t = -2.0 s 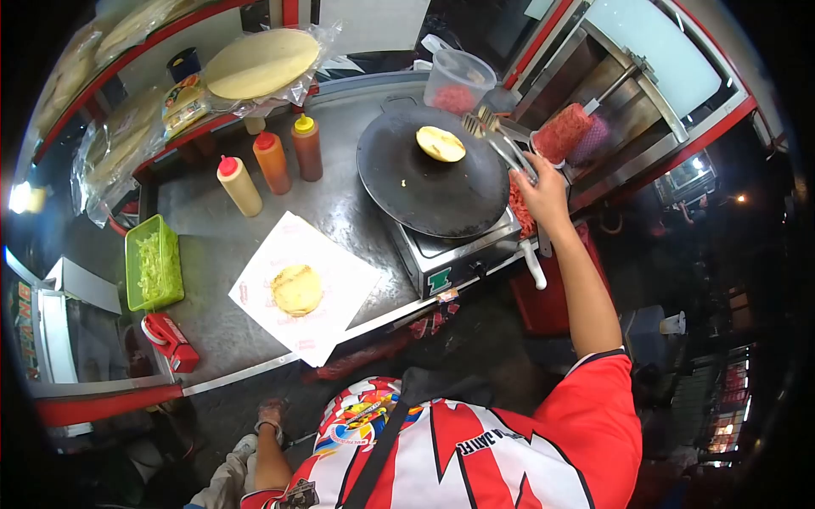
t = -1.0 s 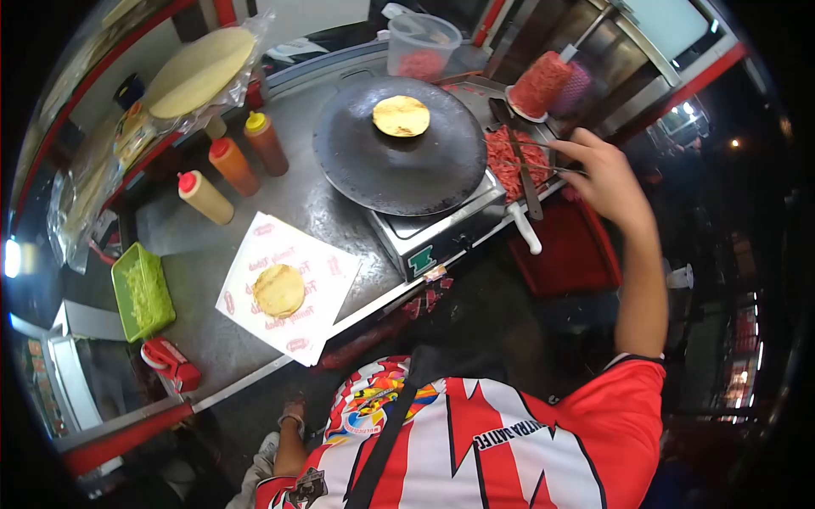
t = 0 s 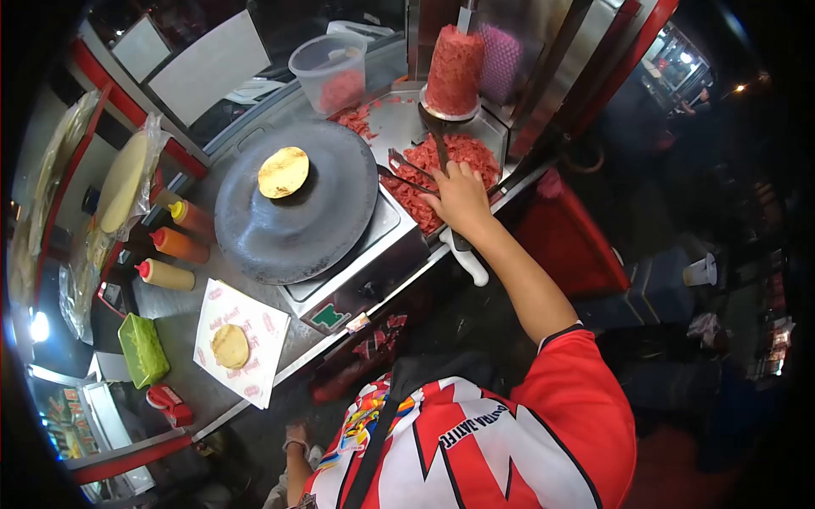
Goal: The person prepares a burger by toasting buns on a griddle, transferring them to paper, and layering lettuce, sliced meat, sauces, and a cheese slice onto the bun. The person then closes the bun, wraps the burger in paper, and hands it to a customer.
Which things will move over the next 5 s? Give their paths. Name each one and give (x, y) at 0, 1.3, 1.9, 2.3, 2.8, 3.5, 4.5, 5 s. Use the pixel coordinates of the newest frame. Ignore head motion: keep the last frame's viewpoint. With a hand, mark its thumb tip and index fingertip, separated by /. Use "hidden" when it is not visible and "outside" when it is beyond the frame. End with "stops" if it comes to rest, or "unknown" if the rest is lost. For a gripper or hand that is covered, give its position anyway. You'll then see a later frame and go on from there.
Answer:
metal tongs: (414, 177) (409, 193) (409, 193) (409, 193) (409, 193) (409, 193) (417, 163) (303, 183)
red checkered cloth: (379, 336) (345, 296) (299, 311) (410, 355) (373, 339) (379, 337) stops
left hand: (311, 425)/(308, 420) (280, 442)/(284, 439) (288, 459)/(288, 451) (289, 450)/(286, 441) (275, 453)/(276, 449) (278, 438)/(281, 434) (249, 442)/(254, 440) (241, 368)/(236, 351)
right hand: (429, 191)/(438, 174) (349, 326)/(349, 320) (299, 336)/(304, 324) (407, 362)/(416, 359) (365, 354)/(371, 340) (372, 352)/(375, 336) (437, 172)/(451, 168) (328, 183)/(340, 190)

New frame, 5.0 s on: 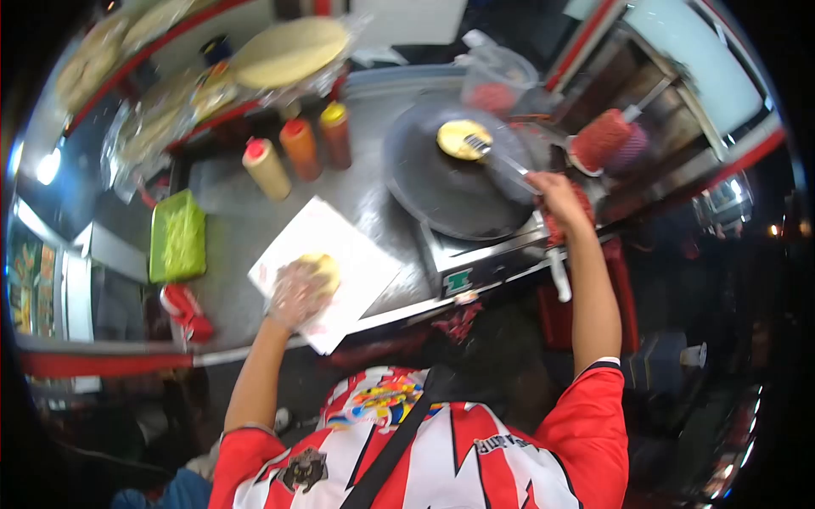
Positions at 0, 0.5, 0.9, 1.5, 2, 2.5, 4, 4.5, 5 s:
metal tongs: (504, 163) (347, 251) (374, 279) (370, 298) (378, 297) (390, 295) (502, 241) (559, 154) (564, 165)
toasted top bun half: (463, 139) (314, 230) (322, 236) stops
handful of shredded lettuce: hidden hidden hidden hidden hidden (153, 235) (326, 286) stops
left hand: (328, 301)/(331, 282) (303, 301)/(303, 283) (314, 277)/(309, 243) (314, 281)/(316, 253) (182, 229)/(184, 221) (158, 229)/(157, 227) (326, 291)/(321, 258) (341, 271)/(315, 243) (356, 295)/(328, 273)
right hand: (529, 175)/(525, 184) (372, 267)/(376, 267) (401, 297)/(406, 294) (396, 313)/(401, 305) (407, 323)/(409, 312) (422, 321)/(421, 309) (525, 289)/(533, 259) (560, 169)/(564, 166) (574, 166)/(572, 178)

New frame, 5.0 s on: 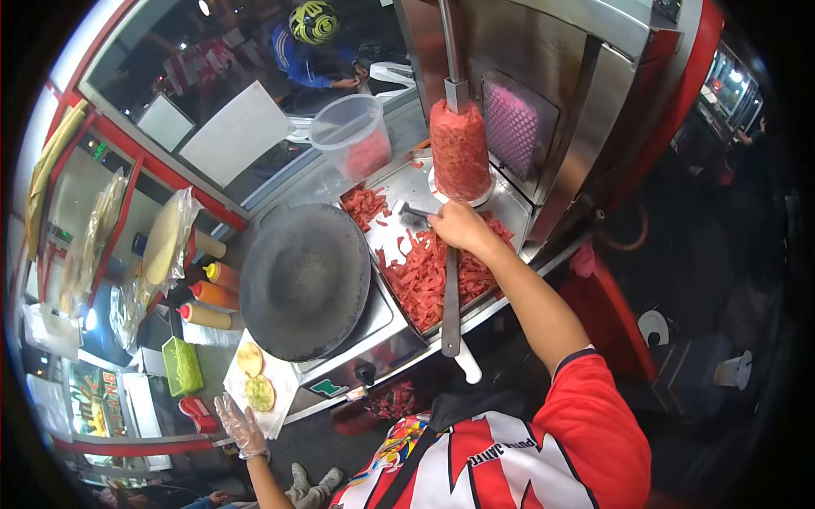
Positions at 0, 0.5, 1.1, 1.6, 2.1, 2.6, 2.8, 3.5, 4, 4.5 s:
metal tongs: (422, 215) (381, 197) (327, 237) (265, 394) (255, 391) (257, 390) (299, 344) (438, 268) (432, 265) (413, 284)
portion of sliced meat: (364, 204) (359, 204) (276, 247) (238, 395) (238, 397) (247, 395) (250, 388) (246, 396) (253, 391) (254, 393)
left hand: (247, 408)/(227, 396) (240, 421)/(221, 409) (228, 402)/(219, 390) (229, 397)/(231, 386) (238, 394)/(236, 385) (239, 393)/(230, 383) (244, 388)/(237, 376) (232, 381)/(232, 377) (253, 404)/(241, 385) (239, 448)/(226, 433)
right hand: (429, 213)/(443, 224) (386, 204)/(391, 202) (325, 262)/(333, 251) (262, 408)/(268, 397) (254, 406)/(252, 390) (262, 411)/(252, 389) (306, 383)/(293, 355) (447, 295)/(448, 270) (435, 289)/(442, 264) (228, 312)/(239, 289)

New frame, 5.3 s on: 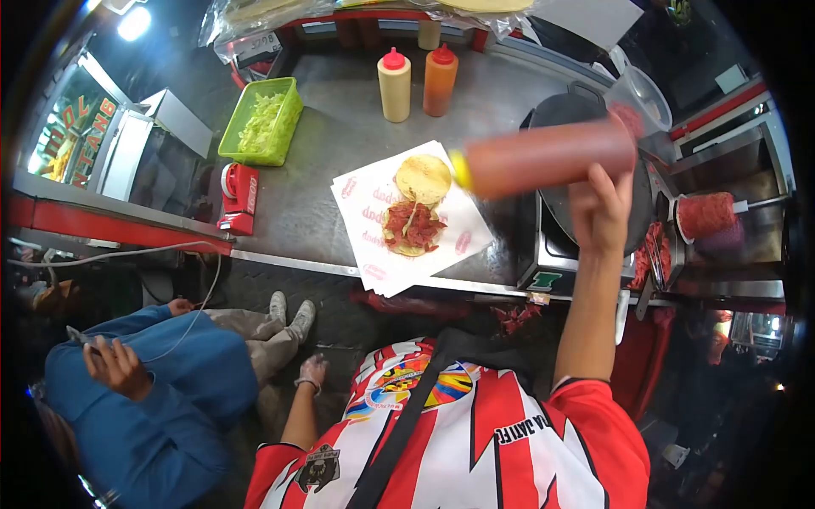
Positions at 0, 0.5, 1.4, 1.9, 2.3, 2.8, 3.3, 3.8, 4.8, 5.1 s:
dark red sauce bottle with yellow cap: (545, 158) (470, 129) (507, 189) (593, 140) (483, 101) (497, 96) stops
mayonnaise bottle with red cap: (395, 87) (395, 87) (395, 87) (395, 87) (395, 87) (395, 84) (455, 104) (592, 157) (498, 200) (509, 181)
left hand: (328, 363)/(324, 358) (334, 370)/(330, 365) (334, 359)/(329, 355) (334, 362)/(329, 357) (329, 363)/(326, 358) (332, 383)/(330, 380) (335, 378)/(333, 376) (341, 370)/(338, 365) (333, 384)/(329, 379) (337, 387)/(334, 381)
right hand: (590, 161)/(607, 117) (449, 135)/(471, 105) (465, 193)/(486, 149) (522, 90)/(532, 63) (495, 95)/(474, 94) (386, 109)/(415, 94) (497, 125)/(519, 99) (562, 172)/(567, 118) (475, 201)/(491, 168) (483, 187)/(500, 157)

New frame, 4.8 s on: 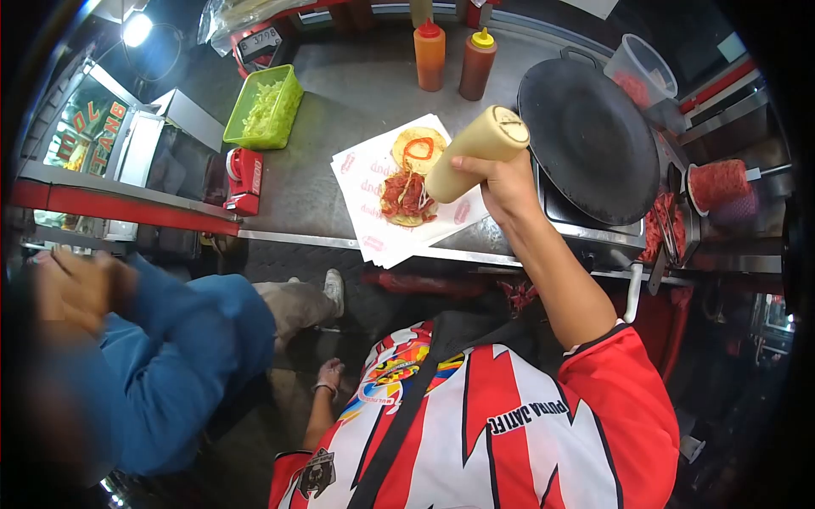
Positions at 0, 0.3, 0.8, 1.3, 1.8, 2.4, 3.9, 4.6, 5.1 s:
mayonnaise bottle with red cap: (476, 154) (479, 135) (431, 151) (475, 107) (476, 92) (486, 87) (463, 94) (452, 31) (353, 80)
left hand: (343, 364)/(340, 359) (346, 366)/(344, 362) (353, 374)/(349, 370) (359, 374)/(354, 370) (365, 373)/(360, 369) (365, 375)/(362, 370) (360, 365)/(356, 361) (355, 366)/(351, 361) (344, 366)/(339, 361)
right hand: (455, 158)/(472, 125) (462, 144)/(480, 114) (425, 149)/(444, 113) (464, 108)/(481, 81) (463, 88)/(483, 59) (462, 91)/(480, 63) (449, 92)/(472, 59) (433, 49)/outside (371, 60)/(362, 63)

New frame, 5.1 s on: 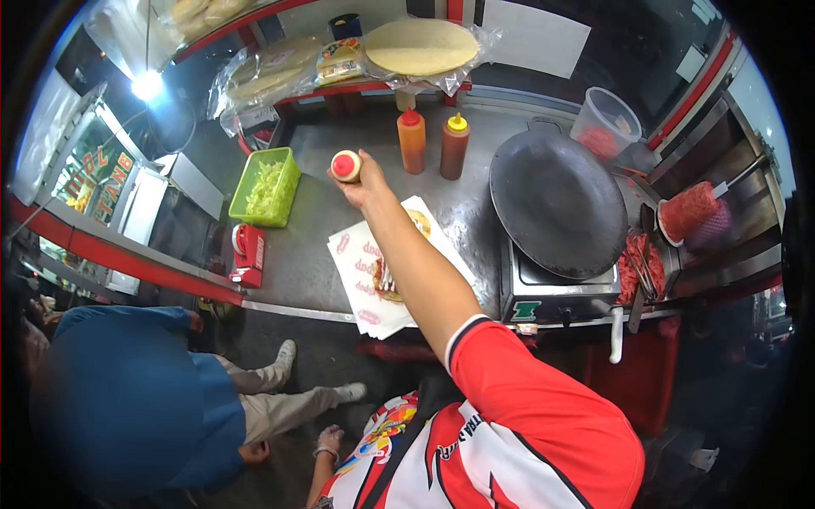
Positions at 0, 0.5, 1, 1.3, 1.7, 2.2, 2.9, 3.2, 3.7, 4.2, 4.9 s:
dark red sauce bottle with yellow cap: (453, 148) (453, 148) (448, 141) (430, 173) (403, 206) (400, 230) (416, 178) (422, 168) (438, 134) (436, 152) (458, 146)
mayonnaise bottle with red cap: (346, 169) (356, 142) (358, 150) stops
left hand: (343, 431)/(338, 426) (340, 431)/(339, 428) (340, 428)/(336, 425) (338, 424)/(336, 420) (348, 418)/(344, 414) (358, 431)/(356, 428) (349, 423)/(345, 419) (348, 425)/(345, 421) (349, 419)/(346, 416) (337, 416)/(334, 412) (343, 432)/(339, 428)
right hand: (361, 148)/(353, 151) (374, 130)/(356, 143) (440, 164)/(468, 152) (418, 208)/(443, 190) (404, 200)/(420, 167) (397, 230)/(409, 197) (407, 179)/(425, 148) (409, 172)/(428, 138) (421, 138)/(434, 98) (462, 146)/(443, 144) (399, 162)/(415, 144)

